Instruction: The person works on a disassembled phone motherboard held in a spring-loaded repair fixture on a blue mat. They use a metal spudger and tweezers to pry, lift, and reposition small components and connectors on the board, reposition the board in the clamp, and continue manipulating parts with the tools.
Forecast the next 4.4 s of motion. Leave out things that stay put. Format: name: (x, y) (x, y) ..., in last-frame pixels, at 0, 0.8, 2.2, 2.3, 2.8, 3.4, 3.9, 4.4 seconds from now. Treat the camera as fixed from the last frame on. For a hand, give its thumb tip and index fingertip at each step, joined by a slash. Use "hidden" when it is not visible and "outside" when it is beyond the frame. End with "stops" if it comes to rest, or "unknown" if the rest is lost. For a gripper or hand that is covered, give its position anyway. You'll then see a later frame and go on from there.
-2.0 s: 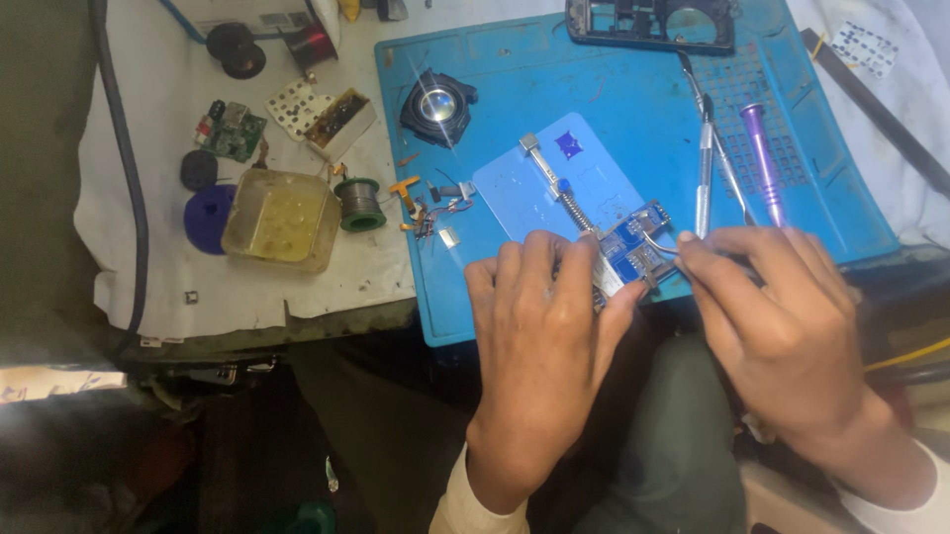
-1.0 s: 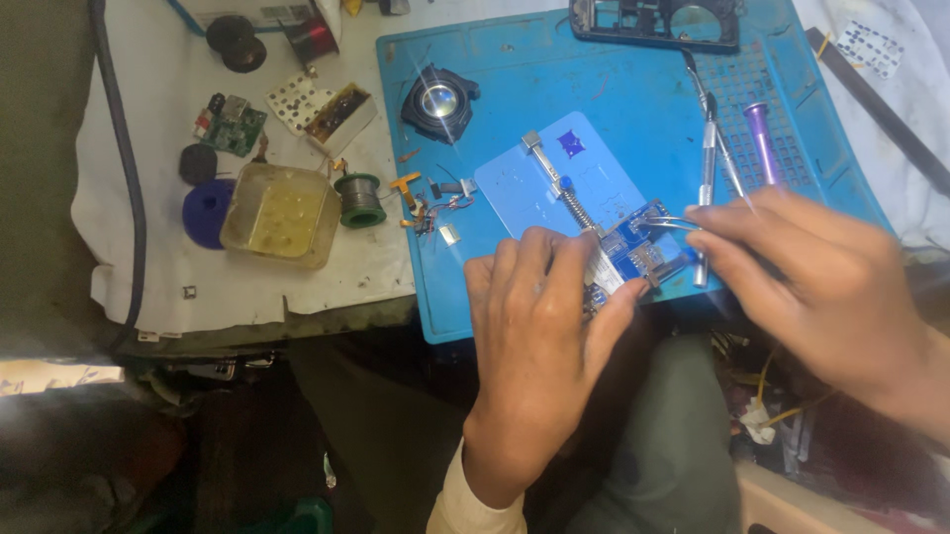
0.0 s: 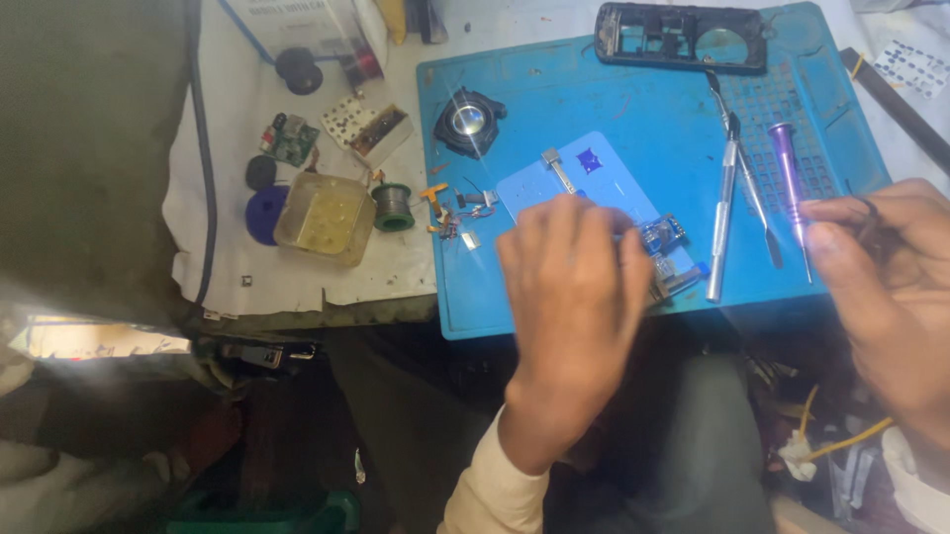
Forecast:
light blue repair fixture with clamped phone motherboard: (597, 212) (598, 229) (602, 225) (602, 224) (586, 208) (584, 206) (583, 209) (640, 195)
curved metal tweezers: (868, 225) (826, 221) (768, 255) (753, 261) (727, 265) (708, 260) (691, 259) (721, 256)
left hand: (628, 241)/(615, 229) (453, 273)/(409, 288) (670, 319)/(661, 265) (665, 319)/(662, 275) (628, 301)/(644, 282) (635, 311)/(648, 282) (645, 302)/(587, 227) (596, 286)/(631, 203)
right hand: (822, 241)/(815, 219) (793, 244)/(784, 201) (748, 268)/(761, 227) (733, 276)/(741, 235) (715, 285)/(713, 247) (717, 286)/(709, 242) (723, 283)/(701, 248) (745, 277)/(735, 243)

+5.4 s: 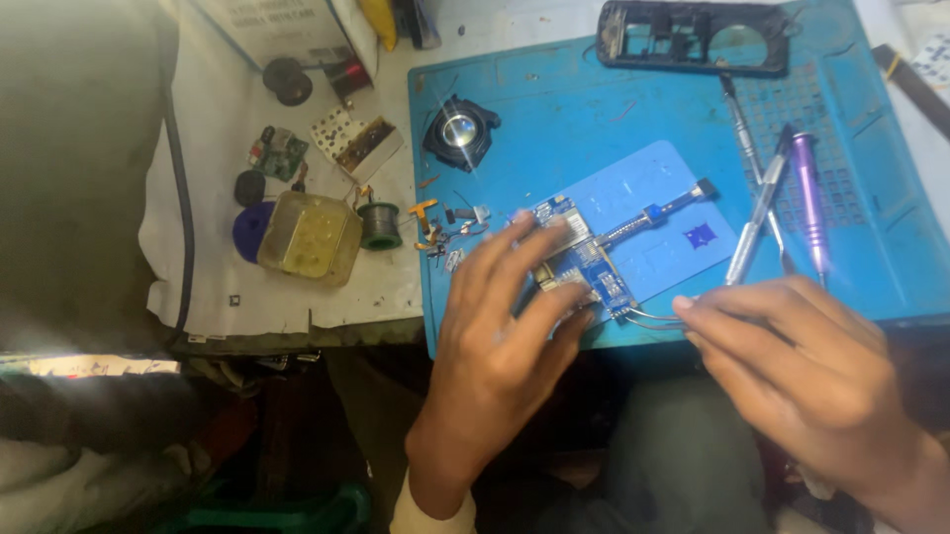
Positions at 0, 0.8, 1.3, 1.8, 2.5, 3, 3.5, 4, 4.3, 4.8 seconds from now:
curved metal tweezers: (677, 320) (647, 310) (639, 307) (634, 301) (630, 302) (634, 289) (657, 277) (736, 243) (753, 235) (786, 238)
left hand: (584, 317)/(575, 278) (577, 333)/(575, 299) (574, 331)/(571, 306) (572, 329)/(570, 305) (593, 336)/(543, 235) (591, 336)/(547, 239) (596, 342)/(554, 241) (559, 280)/(549, 269) (469, 302)/(464, 284) (477, 303)/(474, 281)
right hand: (701, 336)/(690, 302) (696, 350)/(656, 299) (696, 338)/(651, 291) (686, 332)/(645, 286) (685, 318)/(643, 281) (705, 324)/(643, 276) (700, 295)/(664, 263) (728, 256)/(731, 217) (726, 235)/(745, 202) (743, 223)/(774, 194)

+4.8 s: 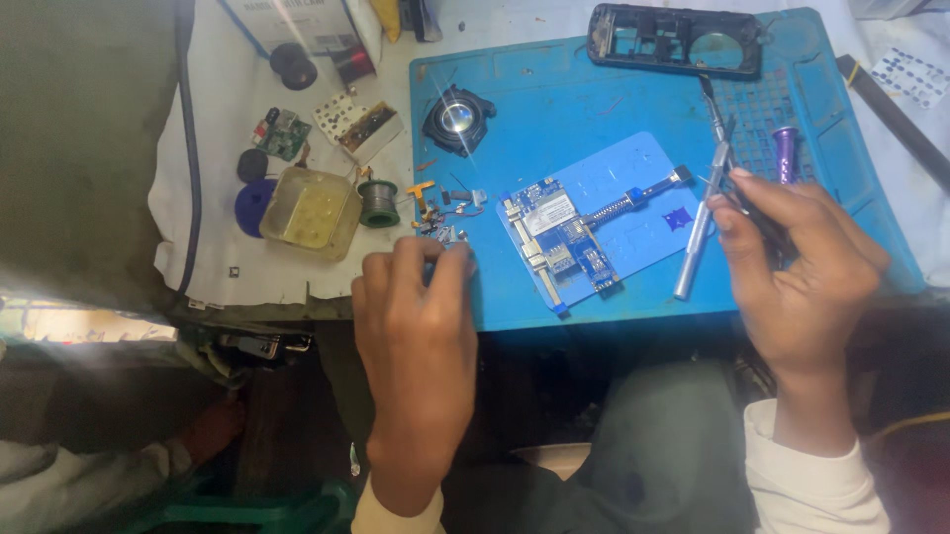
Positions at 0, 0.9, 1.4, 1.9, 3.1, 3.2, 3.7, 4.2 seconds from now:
light blue repair fixture with clamped phone motherboard: (597, 221) (595, 217) (592, 214) (594, 219) (579, 232) (580, 231) (580, 232) (569, 231)
curved metal tweezers: (754, 218) (721, 298) (821, 269) (666, 306) (688, 317) (691, 305) (668, 292) (663, 285)
left hand: (470, 277)/(468, 254) (603, 300)/(556, 220) (566, 296)/(539, 245) (572, 308)/(536, 242) (629, 314)/(539, 231) (628, 318)/(548, 233) (626, 321)/(552, 238) (609, 326)/(550, 250)
right hand: (716, 205)/(744, 177) (668, 283)/(711, 226) (763, 274)/(785, 231) (664, 328)/(670, 286) (687, 327)/(700, 297) (693, 324)/(705, 296) (687, 318)/(687, 292) (686, 307)/(677, 285)

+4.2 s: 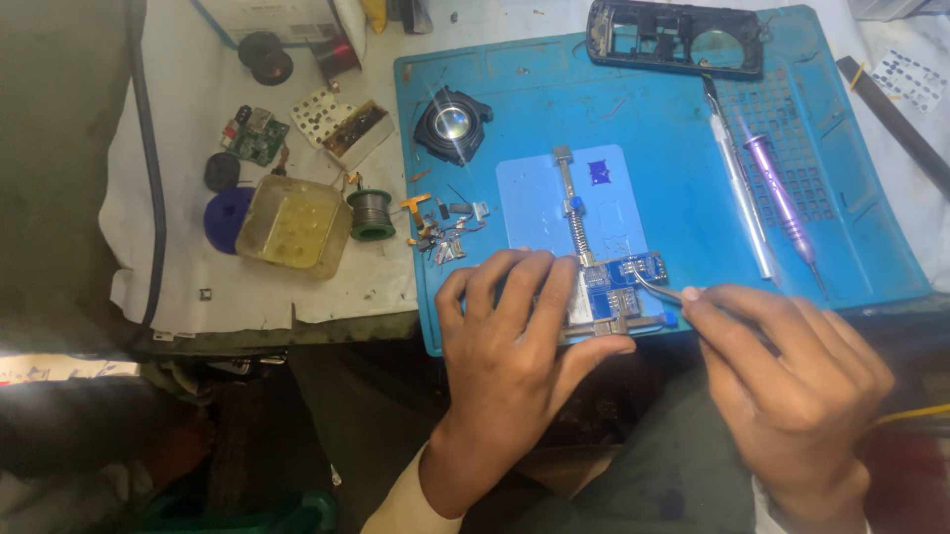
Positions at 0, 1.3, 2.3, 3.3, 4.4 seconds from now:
curved metal tweezers: (680, 300) (684, 294) (706, 311) (698, 247) (698, 247)
right hand: (704, 322)/(697, 300) (701, 312)/(709, 291) (692, 316)/(702, 290) (669, 286)/(663, 257) (672, 274)/(655, 254)

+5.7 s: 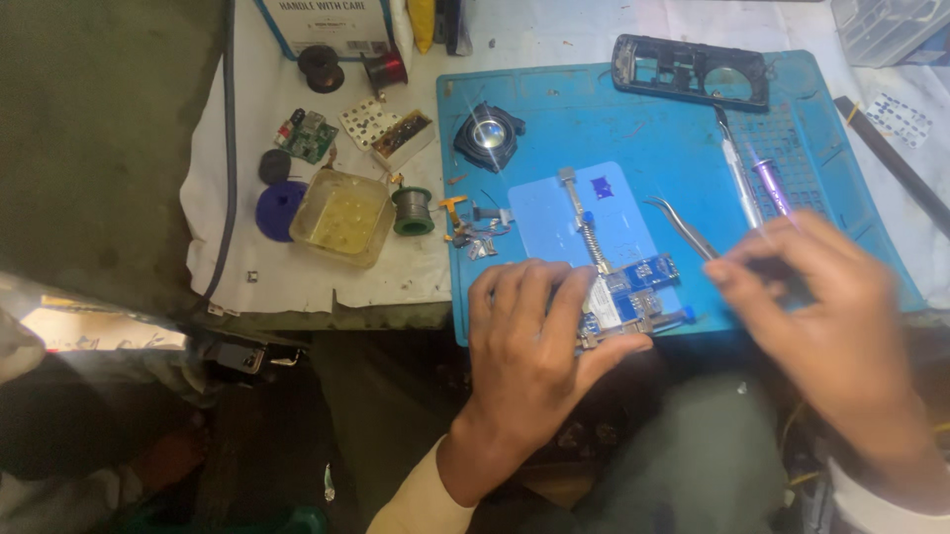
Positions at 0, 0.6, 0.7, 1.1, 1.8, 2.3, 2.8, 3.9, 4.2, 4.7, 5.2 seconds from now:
light blue repair fixture with clamped phone motherboard: (592, 252) (620, 258) (624, 245) (625, 223) (439, 277) (392, 335) (362, 374) (404, 336) (645, 256) (666, 255) (639, 222)
curved metal tweezers: (698, 242) (698, 242) (698, 242) (698, 242) (698, 242) (698, 242) (698, 242) (698, 242) (740, 268) (747, 253) (810, 236)
left hand: (641, 340)/(585, 271) (634, 354)/(617, 257) (642, 324)/(620, 238) (632, 320)/(628, 259) (518, 395)/(441, 330) (462, 465)/(381, 396) (443, 519)/(352, 437) (480, 473)/(392, 389) (661, 361)/(615, 287) (681, 325)/(651, 266) (715, 312)/(678, 238)
right hand: (715, 271)/(731, 262) (696, 307)/(696, 277) (708, 306)/(706, 279) (744, 308)/(742, 285) (658, 272)/(660, 253) (644, 263)/(657, 252) (576, 248)/(568, 227) (591, 277)/(603, 211) (725, 279)/(737, 248) (736, 249)/(744, 225) (783, 256)/(800, 220)

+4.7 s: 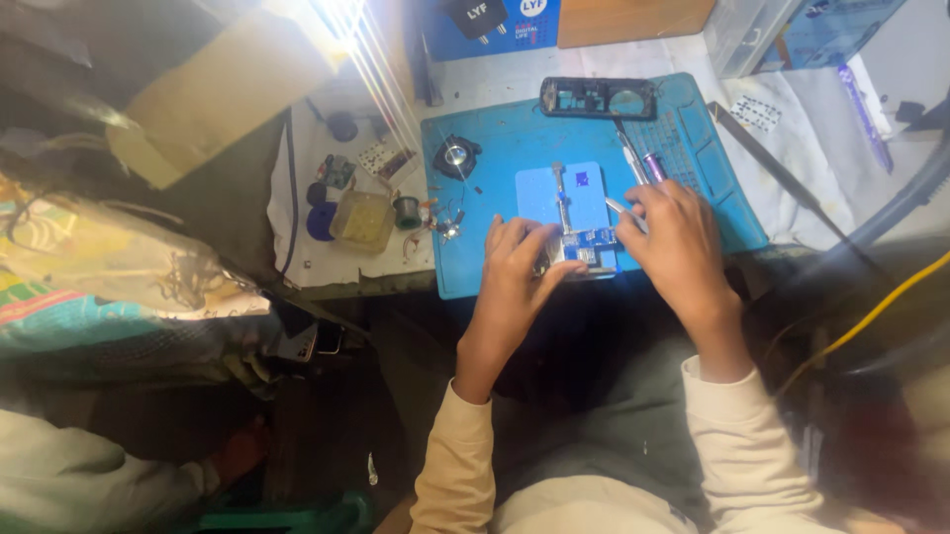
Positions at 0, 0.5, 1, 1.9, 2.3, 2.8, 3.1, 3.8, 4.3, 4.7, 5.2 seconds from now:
light blue repair fixture with clamped phone motherboard: (564, 221) (541, 201) (540, 199) (539, 198) (539, 192) (540, 195) (536, 195) stops
curved metal tweezers: (629, 217) (658, 206) (614, 212) (661, 196) (633, 238) (632, 245) (624, 252) (625, 257) (637, 247) (633, 243) (652, 238)
left hand: (579, 265)/(556, 229) (592, 251)/(566, 208) (585, 244)/(581, 207) (586, 239)/(572, 210) (586, 256)/(569, 204) (588, 245)/(561, 209) (588, 243)/(559, 213) (588, 247)/(559, 217) (585, 245)/(557, 219) (585, 246)/(555, 220) (585, 259)/(553, 211)
right hand: (626, 216)/(631, 199) (647, 215)/(656, 191) (618, 217)/(622, 194) (639, 193)/(647, 172) (636, 239)/(634, 211) (629, 249)/(630, 223) (617, 252)/(618, 229) (613, 256)/(617, 242) (636, 252)/(635, 245) (645, 250)/(631, 231) (656, 247)/(651, 238)

